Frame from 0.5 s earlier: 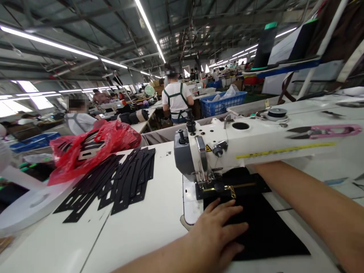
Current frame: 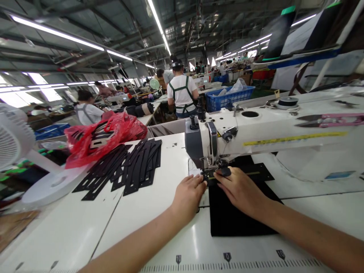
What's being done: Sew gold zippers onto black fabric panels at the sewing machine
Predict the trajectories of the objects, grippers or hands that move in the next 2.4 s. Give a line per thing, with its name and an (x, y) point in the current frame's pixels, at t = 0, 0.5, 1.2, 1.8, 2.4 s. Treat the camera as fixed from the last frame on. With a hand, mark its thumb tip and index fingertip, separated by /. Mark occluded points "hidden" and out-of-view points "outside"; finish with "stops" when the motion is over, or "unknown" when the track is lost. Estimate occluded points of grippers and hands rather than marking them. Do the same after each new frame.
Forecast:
black fabric panel with framed gold zipper: (242, 209) (235, 203) (232, 205) (229, 198) (243, 175)
left hand: (204, 188)/(209, 184) (207, 186)/(209, 183) (207, 182)/(209, 182) (206, 179)/(208, 181) (208, 179)/(208, 182)
right hand: (223, 180)/(218, 179) (219, 182)/(208, 179) (219, 179)/(208, 177) (219, 177)/(207, 175) (216, 178)/(209, 172)

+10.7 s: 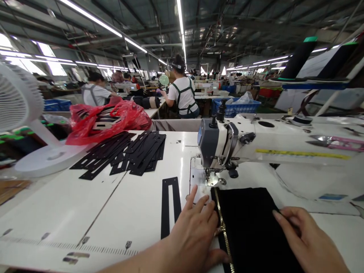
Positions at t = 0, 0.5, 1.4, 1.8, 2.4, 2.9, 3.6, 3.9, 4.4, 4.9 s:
black fabric panel with gold zipper: (253, 230) (248, 222) (248, 223) (247, 225) (247, 227) (246, 216) (246, 216) (248, 212) (251, 212) (253, 213)
black slotted zipper frame strip: (171, 209) (171, 209) (171, 209) (168, 240) (166, 243) (174, 225) (214, 222) (215, 216) (208, 213) (205, 213)
left hand: (236, 263)/(221, 216) (235, 265)/(220, 198) (227, 266)/(217, 190) outside/(177, 219) (149, 233)/(174, 217) (160, 211)/(178, 199) (207, 211)/(213, 199) (208, 212)/(208, 207) (204, 211)/(213, 201) (204, 211)/(214, 203)
right hand: (275, 212)/(280, 211) (248, 180)/(246, 182) (224, 218)/(215, 193) (225, 216)/(217, 194) (221, 224)/(217, 195) (227, 230)/(217, 217) (223, 226)/(214, 198) (222, 225)/(215, 195) (214, 213)/(209, 189) (210, 218)/(204, 197)

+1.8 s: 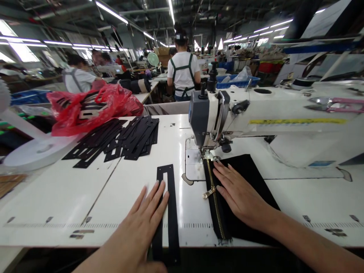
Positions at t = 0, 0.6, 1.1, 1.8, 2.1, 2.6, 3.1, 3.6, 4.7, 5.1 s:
black fabric panel with gold zipper: (240, 193) (240, 196) (239, 186) (239, 186) (241, 183) (244, 183) (246, 183) (246, 184) (236, 176) (236, 176)
black slotted zipper frame strip: (167, 212) (166, 214) (173, 200) (210, 194) (210, 189) (204, 187) (201, 187) (202, 187) (209, 186) (209, 185)
left hand: (168, 267)/(173, 194) (148, 208)/(171, 193) (157, 189)/(174, 177) (203, 185)/(208, 175) (203, 186)/(204, 182) (200, 185)/(208, 176) (200, 186)/(209, 178) (198, 186)/(209, 176) (207, 182)/(209, 174) (206, 181)/(209, 174)
right hand: (219, 188)/(212, 170) (216, 195)/(212, 171) (221, 199)/(212, 190) (218, 197)/(208, 173) (217, 196)/(210, 171) (209, 186)/(203, 166) (206, 191)/(199, 174) (213, 187)/(204, 173) (220, 188)/(205, 172) (220, 190)/(205, 173)

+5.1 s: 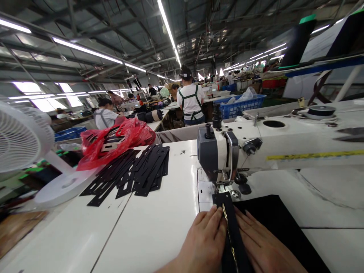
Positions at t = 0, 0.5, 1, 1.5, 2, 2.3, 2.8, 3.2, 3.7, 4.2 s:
black fabric panel with gold zipper: (264, 224) (267, 211) (265, 210) (266, 211) (267, 212) (270, 209) (267, 204) (263, 195) (260, 189) (261, 192)
black slotted zipper frame strip: (230, 235) (232, 225) (231, 223) (231, 224) (231, 224) (232, 226) (232, 222) (229, 212) (229, 208) (231, 212)
left hand: (226, 231)/(228, 218) (226, 211)/(232, 204) (223, 214)/(226, 203) (222, 212)/(229, 204) (225, 208)/(229, 201) (225, 218)/(229, 211) (226, 217)/(229, 211) (220, 205)/(225, 203) (220, 212)/(226, 201) (223, 212)/(228, 203)
right hand: (245, 244)/(223, 217) (243, 222)/(223, 204) (243, 221)/(223, 203) (243, 224)/(221, 202) (241, 217)/(221, 202) (246, 225)/(226, 204) (245, 223)/(226, 203) (240, 206)/(221, 194) (234, 205)/(224, 201) (230, 191)/(229, 199)

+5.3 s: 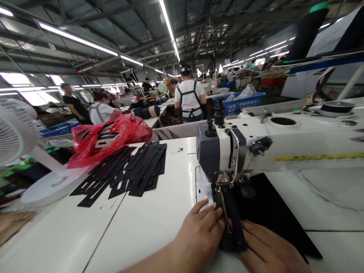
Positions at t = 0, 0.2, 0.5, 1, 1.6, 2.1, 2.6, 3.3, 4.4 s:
black fabric panel with gold zipper: (266, 210) (265, 210) (265, 205) (264, 194) (262, 190) (261, 189) stops
black slotted zipper frame strip: (229, 211) (228, 210) (228, 207) (226, 199) (224, 194) stops
left hand: (225, 224)/(228, 222) (225, 224)/(227, 223) (226, 219)/(228, 217) (221, 203)/(224, 203) (219, 203)/(222, 200) (220, 198)/(220, 198) stops
right hand: (242, 245)/(224, 240) (247, 244)/(224, 240) (243, 236)/(222, 231) (236, 212)/(222, 216) (236, 206)/(220, 206) (235, 203)/(224, 209) (235, 199)/(223, 204) stops

